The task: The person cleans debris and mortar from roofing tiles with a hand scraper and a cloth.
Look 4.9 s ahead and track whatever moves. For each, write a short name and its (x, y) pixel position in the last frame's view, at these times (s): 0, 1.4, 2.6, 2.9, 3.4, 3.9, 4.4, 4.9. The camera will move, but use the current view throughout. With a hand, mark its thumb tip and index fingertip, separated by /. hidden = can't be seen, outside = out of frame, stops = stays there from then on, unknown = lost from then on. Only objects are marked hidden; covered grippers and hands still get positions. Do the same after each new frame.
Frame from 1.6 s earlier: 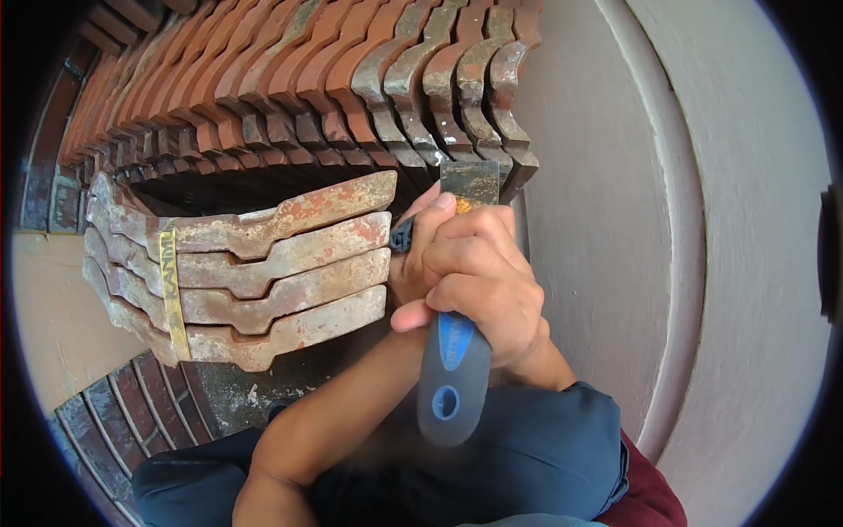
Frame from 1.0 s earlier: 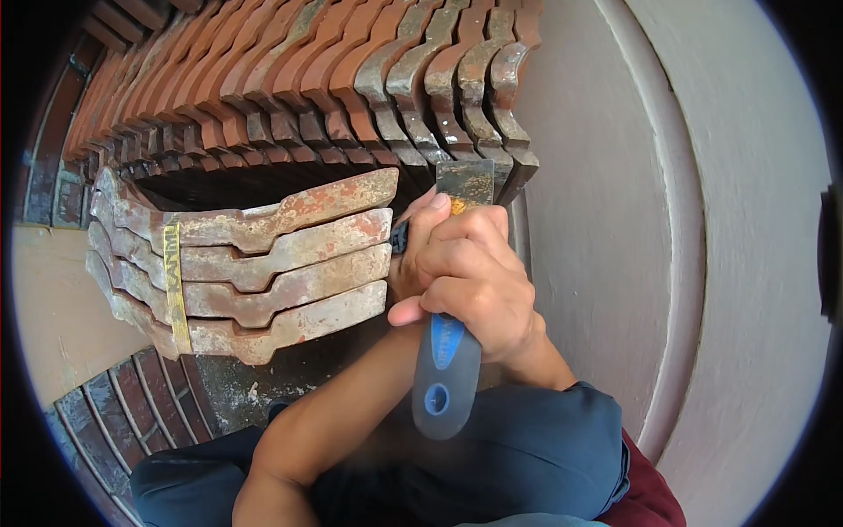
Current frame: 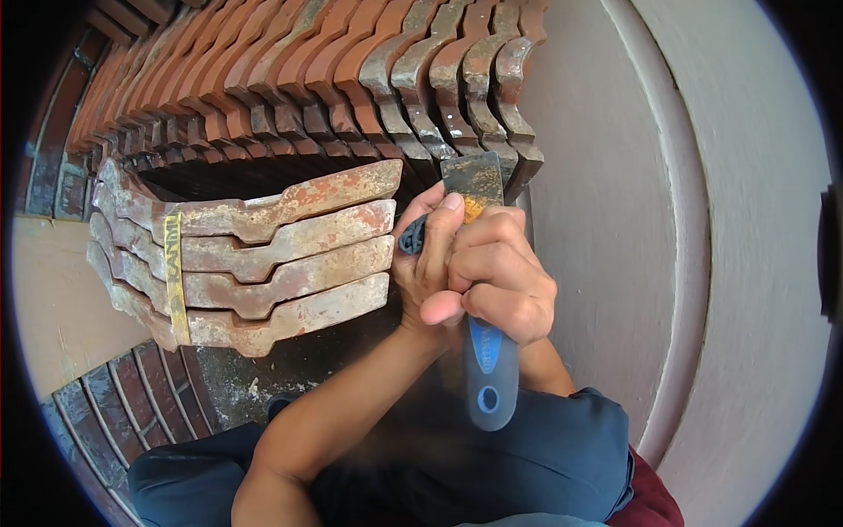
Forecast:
hand scraper with blue and grey handle: (483, 316) (478, 309) (432, 292) (483, 317) (510, 293) (495, 271) (500, 274) (512, 270)
dark grey cloth: (414, 237) (408, 227) (397, 208) (422, 221) (429, 210) (423, 198) stops
left hand: (446, 200)/(456, 189) (443, 194)/(456, 182) (422, 217)/(444, 169) (460, 181)/(474, 201) (467, 166)/(500, 187) (467, 176)/(489, 181) (461, 161)/(481, 187) (463, 157)/(482, 191)
right hand: (408, 320)/(459, 298) (405, 305)/(453, 287) (389, 308)/(419, 282) (412, 326)/(461, 302) (431, 303)/(490, 270) (403, 267)/(473, 254) (406, 260)/(472, 252) (412, 244)/(481, 244)

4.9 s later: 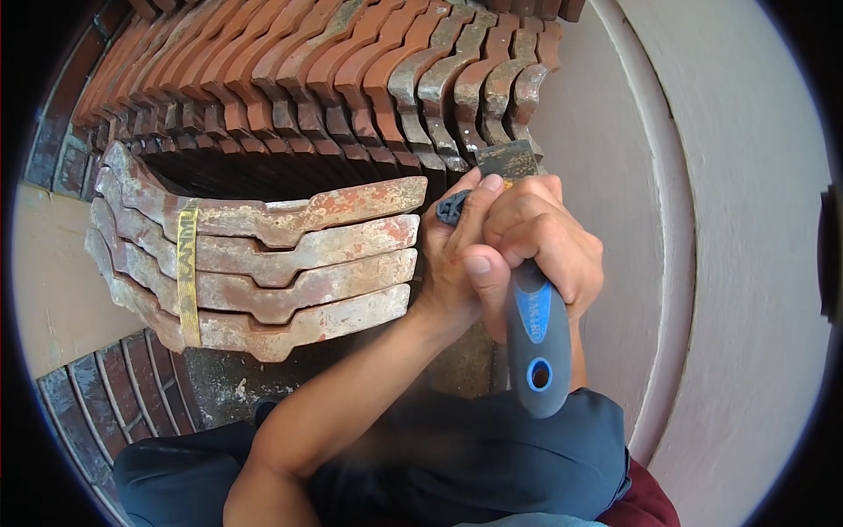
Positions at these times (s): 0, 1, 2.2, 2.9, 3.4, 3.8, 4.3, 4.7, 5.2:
hand scraper with blue and grey handle: (528, 281) (528, 278) (520, 286) (479, 257) (483, 252) (496, 255) (489, 250) (613, 327) (580, 312)
dark grey cloth: (452, 208) (451, 202) (446, 209) (432, 191) (430, 193) (433, 200) (430, 197) (494, 217) (500, 146)
left hand: (486, 175)/(501, 208) (489, 171)/(496, 205) (497, 197)/(500, 204) (468, 165)/(501, 189) (466, 161)/(524, 186) (471, 161)/(518, 190) (464, 167)/(503, 188) (506, 217)/(485, 187) (479, 182)/(485, 134)
right hand: (444, 252)/(505, 256) (446, 242)/(503, 251) (447, 280)/(504, 269) (407, 228)/(463, 229) (411, 238)/(466, 232) (421, 228)/(477, 227) (426, 245)/(481, 243) (582, 299)/(596, 309) (539, 285)/(564, 302)

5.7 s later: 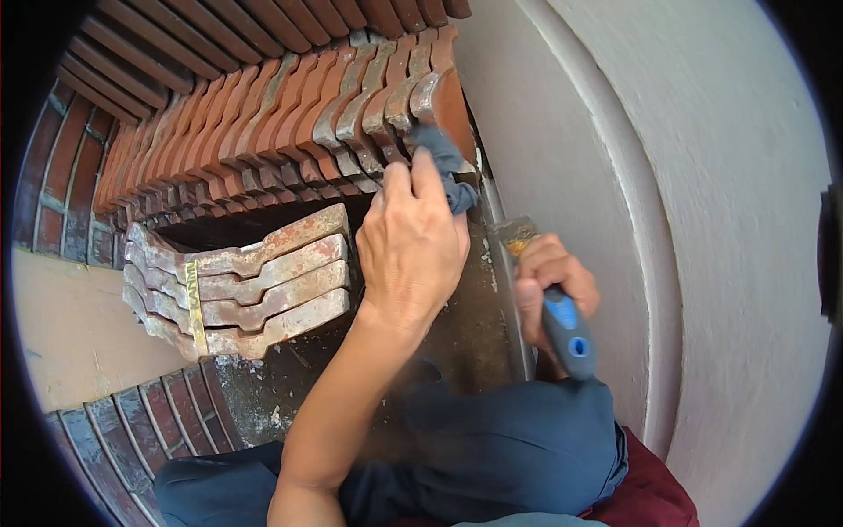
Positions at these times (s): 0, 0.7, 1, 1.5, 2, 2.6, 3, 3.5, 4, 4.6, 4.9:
hand scraper with blue and grey handle: (555, 298) (546, 198) (525, 202) (585, 243) (582, 266) (561, 271) (562, 289) (480, 243) (453, 220) (457, 243) (459, 245)
dark grey cloth: (444, 165) (438, 198) (438, 201) (440, 147) (408, 183) (413, 171) (419, 197) (413, 216) (421, 244) (424, 254) (426, 259)
left hand: (442, 204)/(417, 164) (437, 230)/(419, 189) (438, 229)/(424, 192) (428, 181)/(428, 139) (412, 200)/(386, 162) (421, 197)/(391, 151) (425, 223)/(394, 171) (422, 221)/(410, 197) (432, 228)/(396, 184) (431, 222)/(410, 186) (424, 224)/(412, 191)
right hand: (508, 281)/(535, 290) (499, 154)/(515, 176) (464, 165)/(497, 185) (573, 207)/(575, 231) (582, 249)/(573, 257) (537, 253)/(550, 260) (547, 289)/(555, 277) (433, 252)/(475, 236) (416, 204)/(454, 212) (396, 205)/(434, 224) (397, 207)/(435, 227)

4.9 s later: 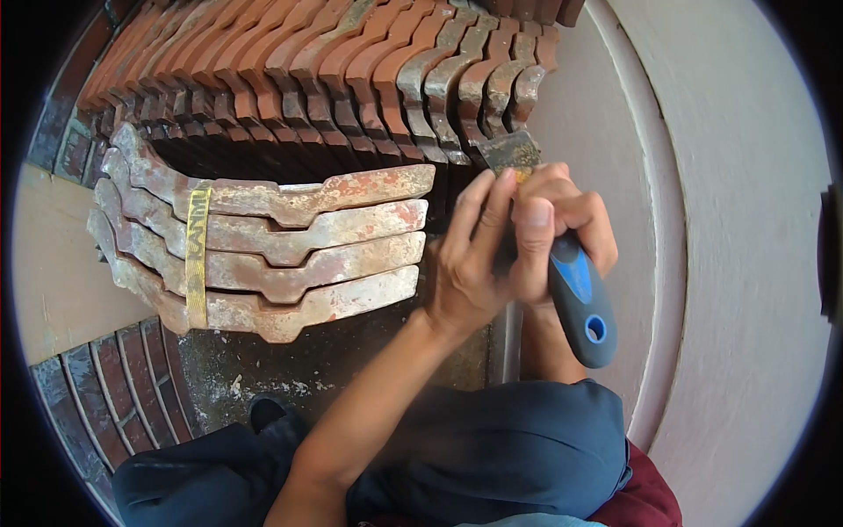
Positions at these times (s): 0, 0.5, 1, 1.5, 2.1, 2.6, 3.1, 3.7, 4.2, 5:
hand scraper with blue and grey handle: (561, 246) (543, 260) (497, 280) (485, 276) (484, 269) (496, 298) (495, 295) (574, 297) (581, 296) (586, 301)
dark grey cloth: (504, 250) (497, 266) hidden hidden hidden hidden (452, 231) (467, 167) (488, 188) (521, 237)
left hand: (517, 214)/(502, 176) (520, 226)/(499, 178) (521, 245)/(498, 197) (515, 243)/(493, 198) (509, 253)/(498, 217) (492, 262)/(472, 204) (479, 245)/(448, 195) (471, 219)/(470, 159) (480, 209)/(491, 174) (511, 241)/(520, 216)
right hand: (531, 193)/(549, 224) (489, 234)/(530, 241) (427, 278)/(491, 267) (414, 276)/(479, 269) (418, 258)/(477, 254) (428, 306)/(475, 277) (438, 294)/(479, 266) (544, 287)/(556, 279) (548, 279)/(558, 279) (563, 273)/(566, 287)

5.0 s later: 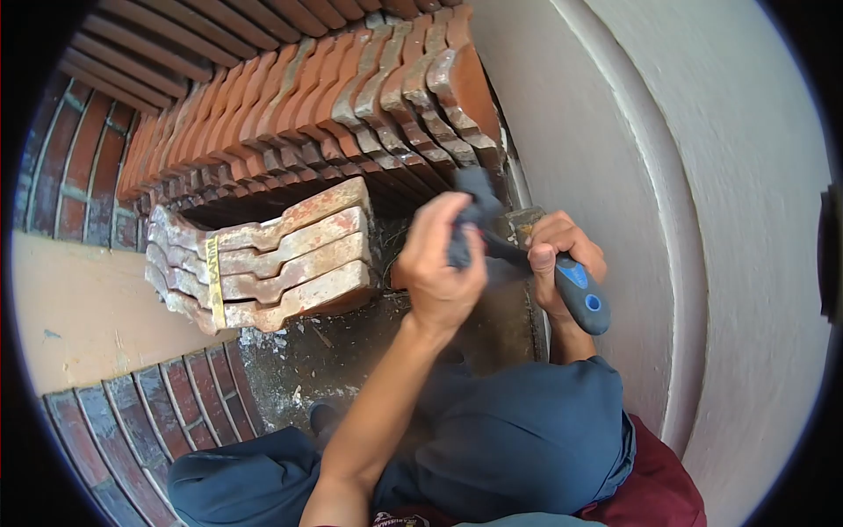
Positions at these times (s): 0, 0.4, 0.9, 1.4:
hand scraper with blue and grey handle: (564, 266) (543, 256) (542, 262) (548, 266)
dark grey cloth: (474, 215) (445, 192) (426, 184) (416, 170)
left hand: (467, 220)/(464, 195) (448, 202)/(438, 179) (445, 198)/(412, 163) (451, 201)/(397, 165)
right hand: (524, 240)/(542, 254) (507, 236)/(523, 249) (510, 254)/(522, 251) (517, 252)/(528, 259)

